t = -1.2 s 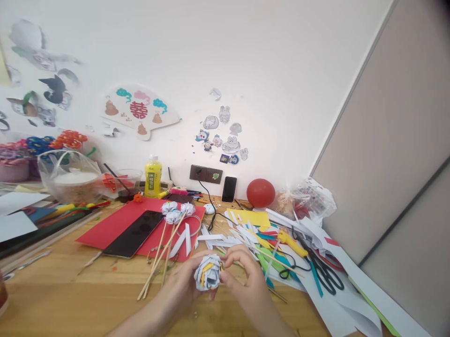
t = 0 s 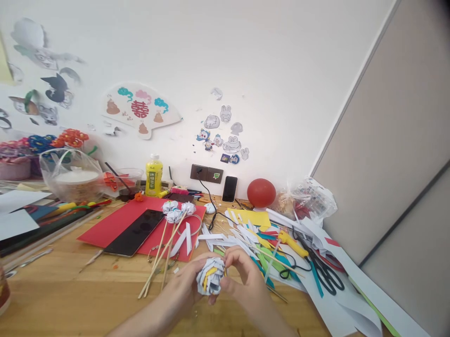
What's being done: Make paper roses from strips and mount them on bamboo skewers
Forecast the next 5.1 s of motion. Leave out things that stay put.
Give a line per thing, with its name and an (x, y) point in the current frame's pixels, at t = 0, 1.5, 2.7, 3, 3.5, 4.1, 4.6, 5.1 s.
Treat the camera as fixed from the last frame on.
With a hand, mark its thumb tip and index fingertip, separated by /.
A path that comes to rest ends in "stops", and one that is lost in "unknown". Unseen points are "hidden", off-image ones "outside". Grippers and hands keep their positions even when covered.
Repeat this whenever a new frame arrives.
left hand: (211, 260)/(224, 268) (209, 257)/(220, 258) (210, 262)/(219, 260) (213, 259)/(222, 261) (213, 257)/(223, 257) (214, 253)/(217, 265) (210, 253)/(218, 259) (212, 259)/(217, 257)
right hand: (221, 282)/(227, 270) (224, 274)/(219, 279) (226, 272)/(220, 280) (223, 272)/(222, 276) (228, 267)/(225, 271) (230, 266)/(222, 266) (230, 265)/(222, 267) (227, 263)/(222, 268)

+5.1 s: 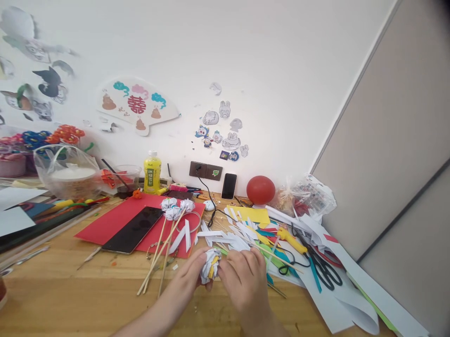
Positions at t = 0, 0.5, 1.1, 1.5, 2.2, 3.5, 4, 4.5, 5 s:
white and yellow paper rose: (210, 266) (212, 266) (211, 265) (211, 263) (212, 261) (216, 261) (215, 263) (209, 257) (192, 268)
left hand: (210, 256)/(216, 254) (212, 256)/(217, 251) (207, 250)/(219, 251) (209, 248)/(220, 255) (208, 250)/(219, 247) (208, 252)/(218, 247) (210, 253)/(219, 249) (206, 244)/(217, 246) (195, 246)/(201, 250)
right hand: (226, 260)/(221, 265) (229, 262)/(222, 261) (226, 263)/(221, 263) (228, 264)/(224, 268) (222, 264)/(219, 273) (223, 265)/(222, 268) (227, 263)/(224, 270) (227, 261)/(225, 253) (196, 294)/(199, 258)

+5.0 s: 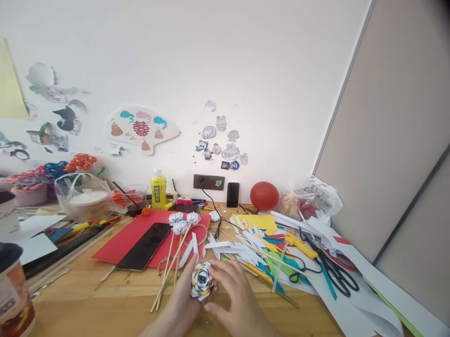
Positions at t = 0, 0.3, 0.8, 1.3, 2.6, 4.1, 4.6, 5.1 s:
white and yellow paper rose: (202, 281) (185, 256) (158, 238) (159, 226) (182, 228) (193, 252) stops
white paper rose on skewer: (193, 218) (193, 218) (193, 218) (195, 201) (218, 258) (198, 310) stops
white and blue paper rose on skewer: (180, 227) (180, 227) (180, 227) (186, 209) (201, 251) (193, 274) stops
left hand: (203, 258)/(209, 263) (183, 244)/(189, 240) (153, 233)/(156, 221) (151, 226)/(152, 213) (175, 210)/(186, 214) (189, 235)/(197, 237) unknown
right hand: (207, 307)/(207, 270) (223, 271)/(223, 249) (171, 252)/(182, 235) (193, 228)/(195, 217) (210, 239)/(208, 237) (201, 252)/(195, 257) (201, 251)/(197, 259) (205, 254)/(200, 255)

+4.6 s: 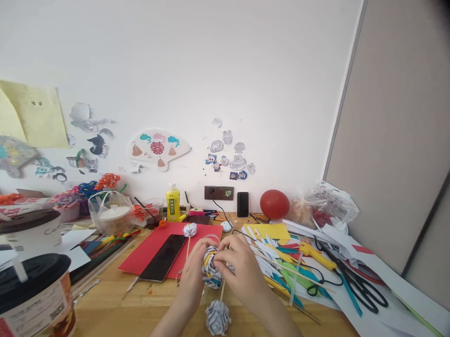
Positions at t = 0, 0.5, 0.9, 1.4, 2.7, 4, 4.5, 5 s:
right hand: (217, 260)/(214, 267) (221, 263)/(216, 264) (219, 270)/(215, 264) (219, 264)/(215, 267) (217, 265)/(215, 262) (217, 264)/(216, 268) (216, 260)/(215, 265) (219, 256)/(213, 266)

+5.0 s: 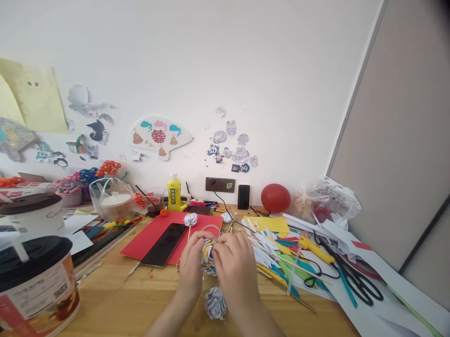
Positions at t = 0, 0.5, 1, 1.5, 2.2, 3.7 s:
white and yellow paper rose: (208, 254) (200, 252) (199, 256) (221, 257) (228, 244) (199, 233)
left hand: (207, 240)/(210, 243) (202, 235)/(203, 240) (203, 236)/(203, 249) (214, 237)/(224, 243) (229, 245)/(231, 246) (197, 237)/(201, 224)
right hand: (220, 245)/(213, 254) (211, 255)/(214, 249) (211, 267)/(213, 256) (220, 272)/(225, 250) (238, 249)/(236, 252) (227, 257)/(215, 251)

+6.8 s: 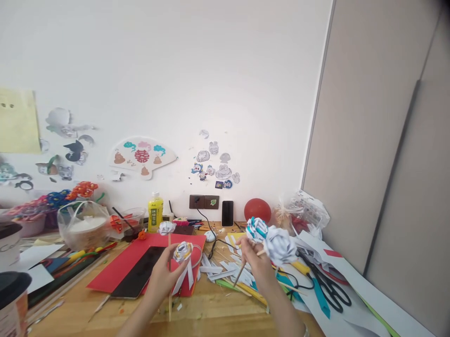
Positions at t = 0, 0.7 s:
white and yellow paper rose: (183, 252) (210, 278)
white paper rose on skewer: (279, 246) (248, 245)
white and blue paper rose on skewer: (257, 230) (234, 232)
white and green paper rose on skewer: (167, 227) (151, 244)
left hand: (187, 257)/(181, 247) (201, 284)/(207, 267)
right hand: (239, 238)/(234, 247) (225, 256)/(219, 265)

